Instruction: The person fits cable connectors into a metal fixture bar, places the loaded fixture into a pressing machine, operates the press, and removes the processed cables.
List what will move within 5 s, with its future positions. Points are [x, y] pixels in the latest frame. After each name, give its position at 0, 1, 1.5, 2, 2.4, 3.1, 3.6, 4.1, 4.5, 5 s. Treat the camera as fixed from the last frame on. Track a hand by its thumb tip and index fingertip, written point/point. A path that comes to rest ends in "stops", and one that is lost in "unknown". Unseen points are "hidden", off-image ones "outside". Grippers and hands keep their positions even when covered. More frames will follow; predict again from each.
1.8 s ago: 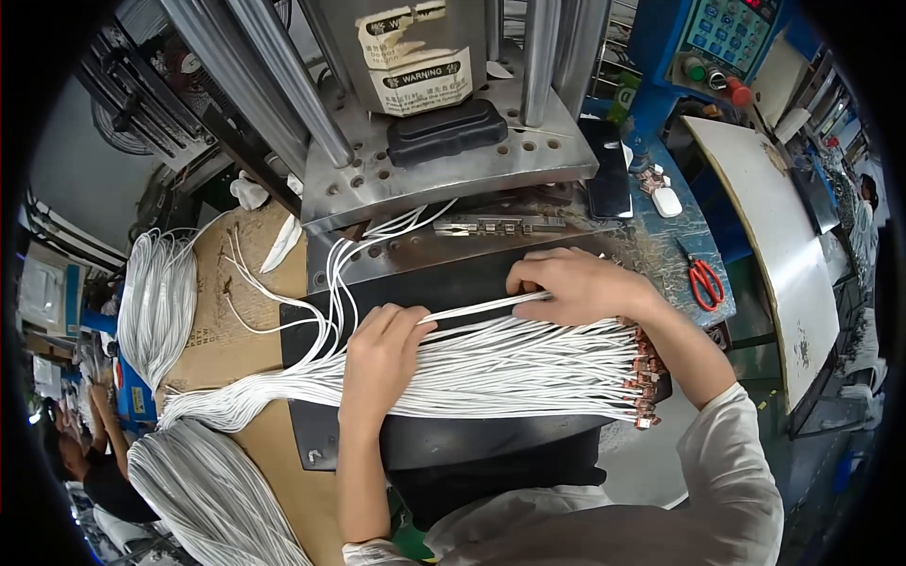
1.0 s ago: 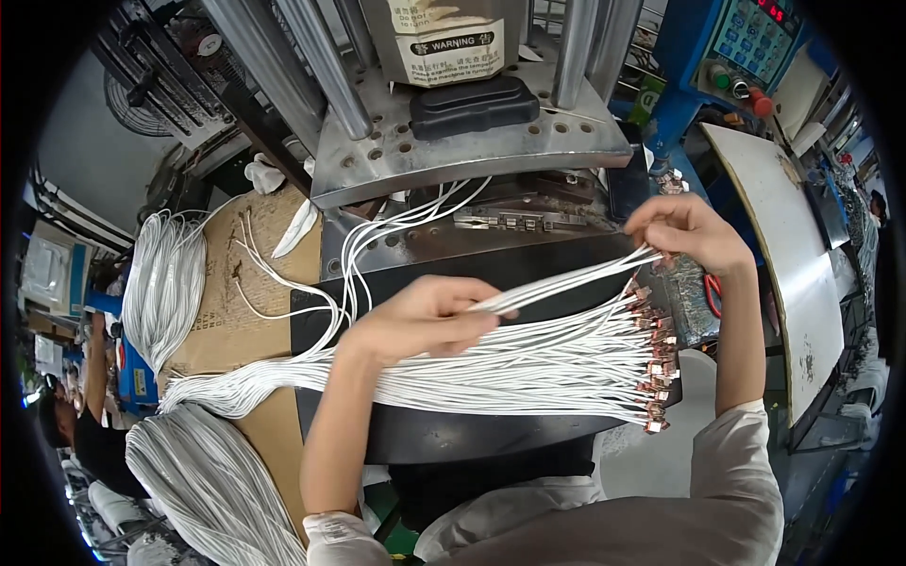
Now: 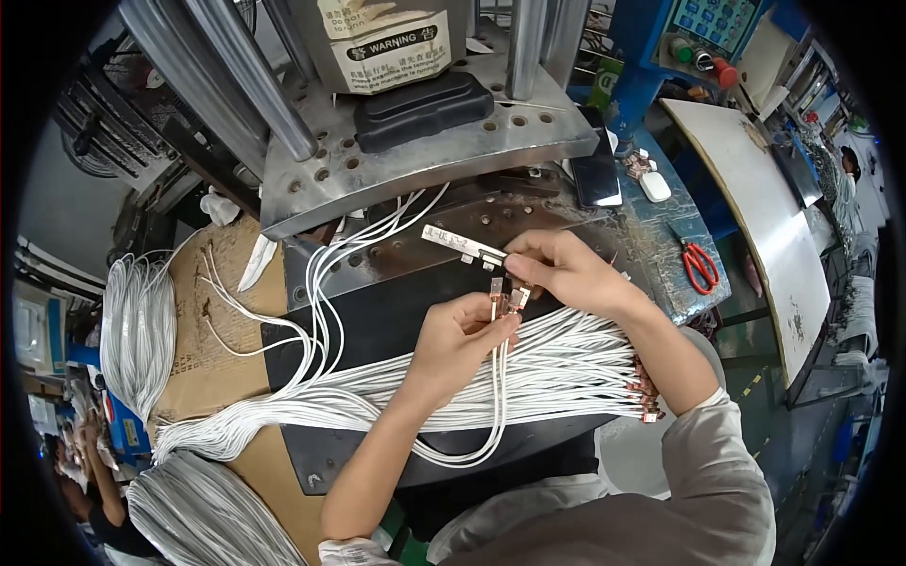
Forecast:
metal fixture bar: [481, 252] [481, 268] [487, 281] [506, 268] [505, 269] [505, 269] [505, 269] [475, 223] hidden hidden
metal fixture bar: hidden hidden hidden hidden hidden [497, 198] [505, 230] stops
bunch of four white cables: [319, 269] [319, 269] [319, 269] [319, 269] [319, 269] [317, 350] [269, 297] stops
bunch of four white cables: [498, 403] [508, 405] [513, 409] [519, 400] [529, 381] [529, 381] [529, 381] [496, 315] [439, 250] [434, 204]
left hand: [518, 324]/[519, 305] [512, 308]/[506, 309] [512, 304]/[508, 312] [504, 306]/[516, 318] [463, 269]/[456, 253] [272, 344]/[274, 347] [427, 376]/[427, 355] [561, 338]/[514, 325] [473, 225]/[455, 230] [478, 241]/[455, 228]
right hand: [509, 265]/[505, 269] [511, 277]/[501, 277] [516, 298]/[506, 282] [519, 293]/[510, 269] [501, 243]/[479, 209] [535, 197]/[534, 178] [580, 275]/[576, 264] [505, 231]/[493, 228] [511, 113]/[493, 98] [479, 205]/[470, 177]

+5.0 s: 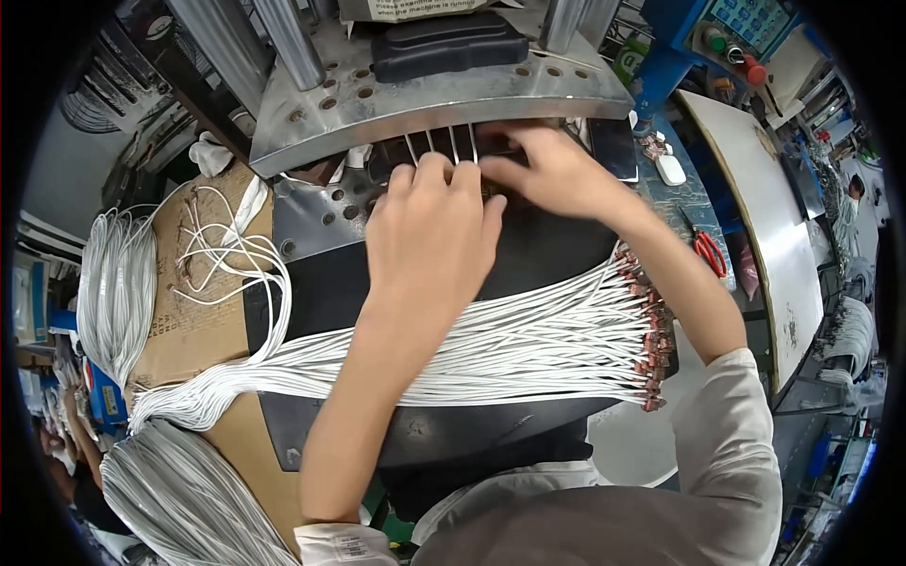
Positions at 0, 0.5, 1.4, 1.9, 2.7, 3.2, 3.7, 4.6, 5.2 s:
bunch of four white cables: [255, 252] [255, 252] [255, 252] [227, 240] [228, 263] stops
bunch of four white cables: [442, 158] [320, 254] stops
left hand: [490, 201]/[466, 184] [387, 462]/[397, 445] [280, 348]/[267, 359] [201, 206]/[189, 206] outside outside [614, 365]/[626, 342] [431, 334]/[421, 316] [361, 278]/[353, 267]
right hand: [491, 165]/[483, 135] [601, 412]/[583, 401] [587, 532]/[555, 508] [519, 331]/[502, 301] [504, 316]/[493, 291] [508, 311]/[495, 289] [521, 265]/[521, 249] [509, 307]/[509, 299] [539, 322]/[534, 295]

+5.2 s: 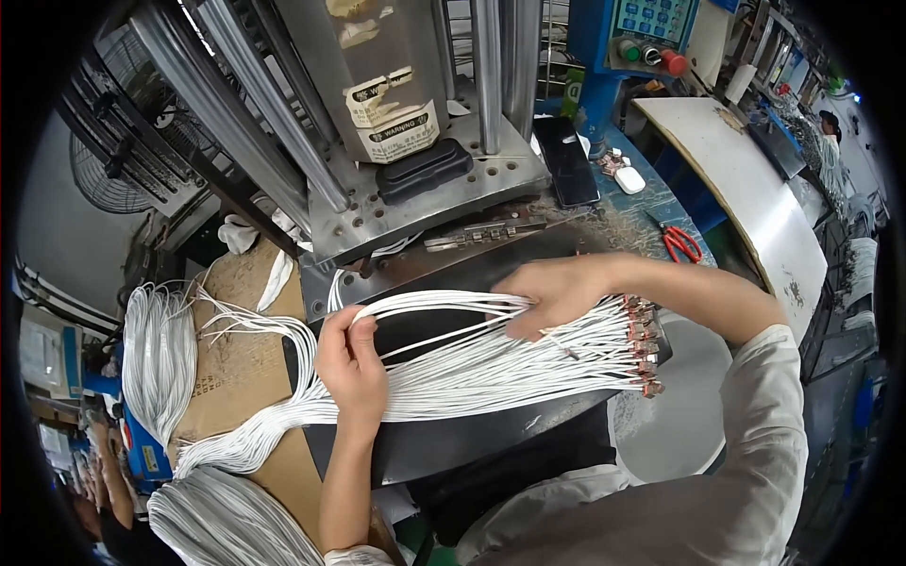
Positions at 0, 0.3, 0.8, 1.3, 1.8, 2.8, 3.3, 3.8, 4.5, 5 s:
metal fixture bar: [486, 232] [486, 232] [486, 232] [476, 232] [467, 245] [478, 263] [480, 285] [504, 266] stops
bunch of four white cables: [337, 290] [337, 290] [337, 290] [337, 290] [337, 290] [337, 290] [337, 290] [331, 286] [392, 303] [276, 316]
bunch of four white cables: [432, 300] [483, 315] [552, 322] [497, 398] [499, 380] [506, 378] [510, 385] [528, 353] stops
left hand: [381, 317]/[373, 310] [436, 328]/[435, 321] [581, 329]/[594, 318] [500, 313]/[512, 307] [505, 315]/[503, 307] [495, 307]/[496, 310] [494, 301]/[504, 331] [451, 242]/[441, 219] [410, 318]/[401, 323] [433, 388]/[413, 363]
right hand: [525, 328]/[521, 309] [542, 307]/[534, 289] [595, 190]/[577, 207] [491, 246]/[495, 217] [494, 249]/[491, 268] [503, 258]/[497, 269] [507, 302]/[494, 282] [478, 194]/[467, 180] [509, 202]/[510, 188] [576, 256]/[573, 252]

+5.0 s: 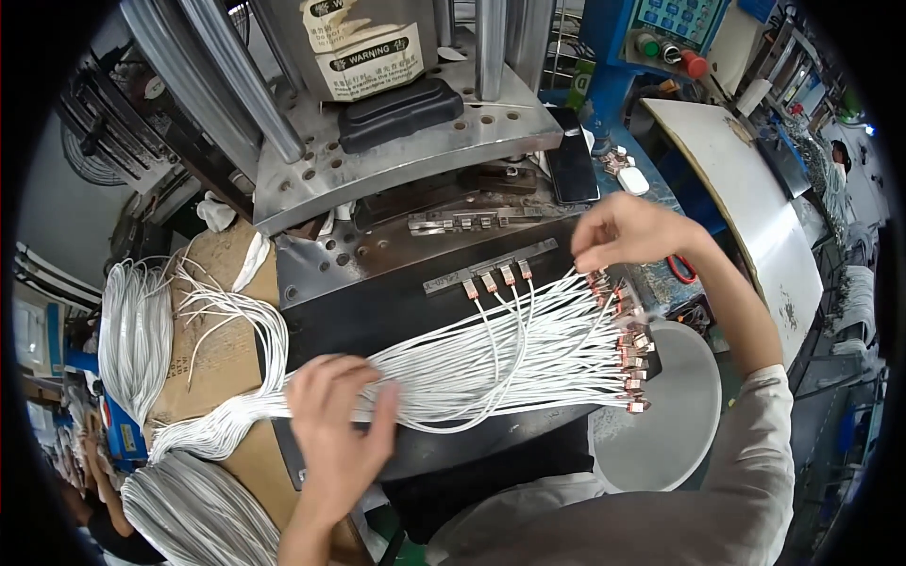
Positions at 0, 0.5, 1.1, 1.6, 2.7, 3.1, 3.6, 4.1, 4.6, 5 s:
metal fixture bar: [491, 266] [454, 211] hidden hidden hidden hidden hidden hidden hidden hidden
bunch of four white cables: [510, 361] [491, 298] [436, 283] [433, 273] [433, 273] [435, 285] [323, 284] stops
bunch of four white cables: hidden hidden hidden hidden hidden hidden hidden [444, 283] [448, 263] [537, 318]
left hand: [407, 390]/[386, 363] [544, 317]/[513, 294] [458, 211]/[440, 213] [475, 424]/[467, 381] [442, 501]/[445, 487] [473, 322]/[484, 301] [417, 337]/[410, 322] [391, 318]/[383, 307] [375, 304]/[381, 301] [576, 311]/[575, 324]
right hand: [573, 261]/[569, 256] [503, 205]/[492, 199] [488, 135]/[472, 114] [573, 432]/[521, 398] [544, 479]/[517, 477] outside outside [519, 303]/[522, 278] [532, 289]/[537, 284] [590, 194]/[560, 208]

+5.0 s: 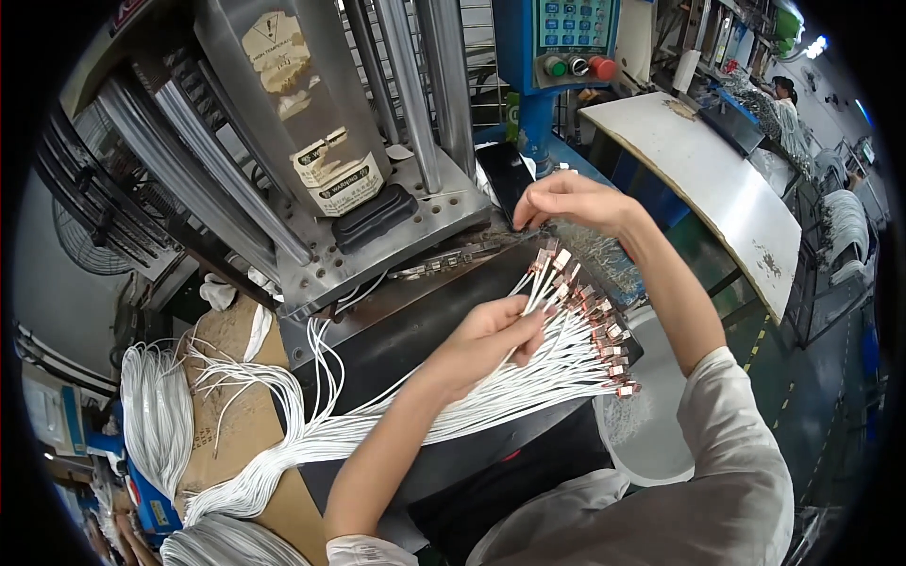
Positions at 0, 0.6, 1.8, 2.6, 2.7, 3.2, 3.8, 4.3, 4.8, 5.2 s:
metal fixture bar: [446, 262] [457, 299] [439, 301] [448, 329] [447, 325] [454, 298] [454, 298] [454, 298] [462, 295] [422, 265]
bunch of four white cables: [320, 347] [320, 347] [320, 347] [320, 347] [320, 347] [320, 347] [319, 332] [258, 342] [264, 350] [264, 350]
bunch of four white cables: [503, 333] [466, 413] [474, 406] [485, 413] [484, 413] [486, 377] [486, 377] [486, 377] [496, 350] [458, 325]
left hand: [534, 318]/[537, 329] [458, 341]/[463, 334] [458, 340]/[462, 340] [460, 336]/[468, 344] [451, 333]/[458, 345] [408, 300]/[393, 290] [395, 271]/[389, 239] [222, 376]/[213, 371] [484, 378]/[468, 357] [498, 330]/[473, 333]
right hand: [521, 217]/[504, 235] [478, 304]/[478, 287] [465, 324]/[457, 313] [476, 344]/[465, 325] [476, 337]/[467, 321] [452, 267]/[439, 246] [421, 199]/[419, 186] [470, 254]/[467, 238] [515, 274]/[513, 267] [454, 251]/[447, 252]

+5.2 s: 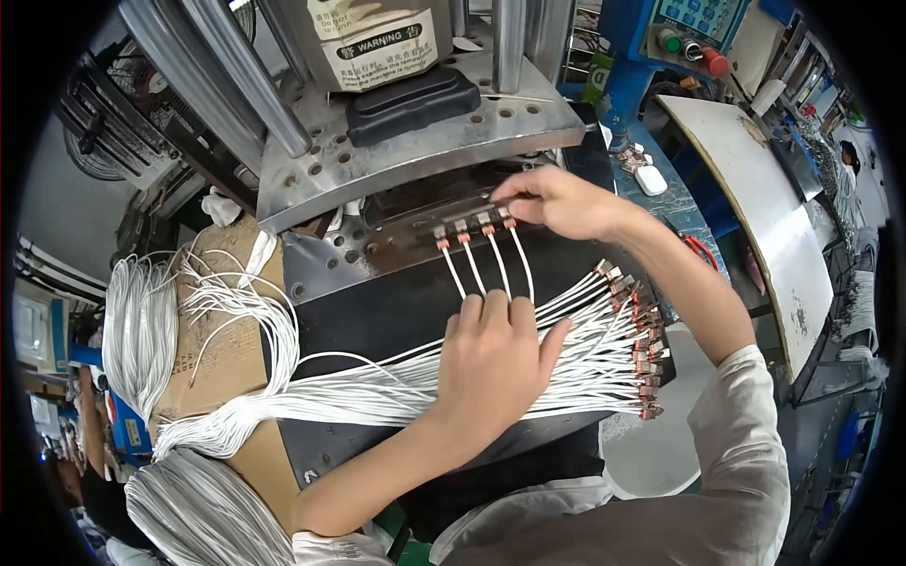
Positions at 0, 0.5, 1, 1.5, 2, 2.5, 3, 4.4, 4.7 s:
metal fixture bar: [477, 223] [477, 223] [477, 223] [477, 223] [477, 223] [477, 223] [477, 223] [477, 247] [460, 247]
bunch of four white cables: [495, 297] [440, 267] [443, 270] [443, 270] [443, 270] [433, 273] [314, 302] stops
left hand: [539, 313]/[509, 310] [456, 200]/[438, 209] [495, 392]/[477, 333] [400, 482]/[417, 463] [421, 490]/[439, 478] [422, 313]/[438, 291] [435, 363]/[426, 343] [489, 317]/[493, 308] [503, 321]/[502, 311]
right hand: [508, 206]/[496, 204] [493, 110]/[477, 100] [588, 440]/[536, 410] [609, 416]/[583, 403] [596, 410]/[572, 394] [495, 303]/[489, 284] [498, 311]/[491, 291] [502, 259]/[511, 237] [492, 260]/[489, 273]

